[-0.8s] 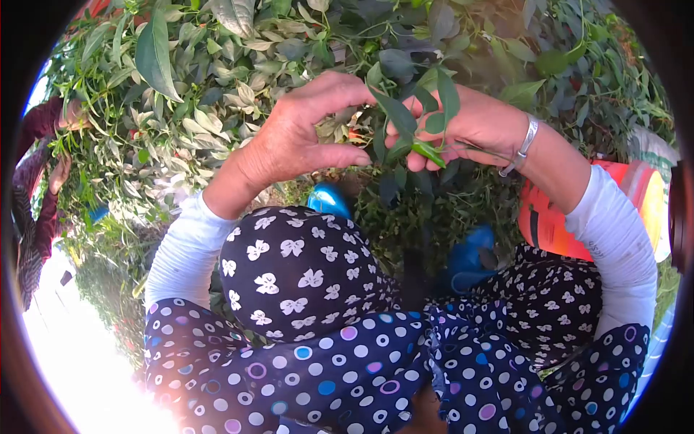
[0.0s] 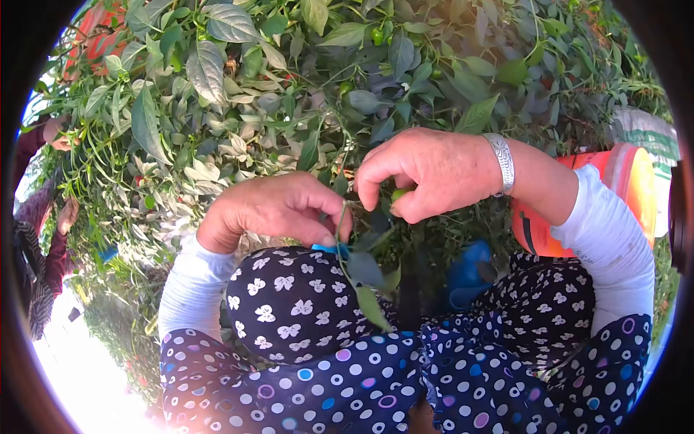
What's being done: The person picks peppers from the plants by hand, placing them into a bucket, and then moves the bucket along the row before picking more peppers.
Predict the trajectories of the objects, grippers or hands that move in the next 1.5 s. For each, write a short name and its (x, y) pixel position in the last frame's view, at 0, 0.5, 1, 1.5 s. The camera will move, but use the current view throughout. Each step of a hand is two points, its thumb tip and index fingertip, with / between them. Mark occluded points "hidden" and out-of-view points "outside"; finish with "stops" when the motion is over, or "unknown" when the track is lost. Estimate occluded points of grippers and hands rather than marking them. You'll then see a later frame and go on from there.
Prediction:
green chili pepper: (400, 197) (472, 98) (449, 100) (429, 103)
left hand: (332, 230)/(337, 221) (382, 78)/(386, 72) (338, 107)/(330, 95) (357, 85)/(370, 94)
right hand: (401, 206)/(380, 200) (447, 79)/(447, 83) (387, 110)/(383, 110) (409, 88)/(395, 75)

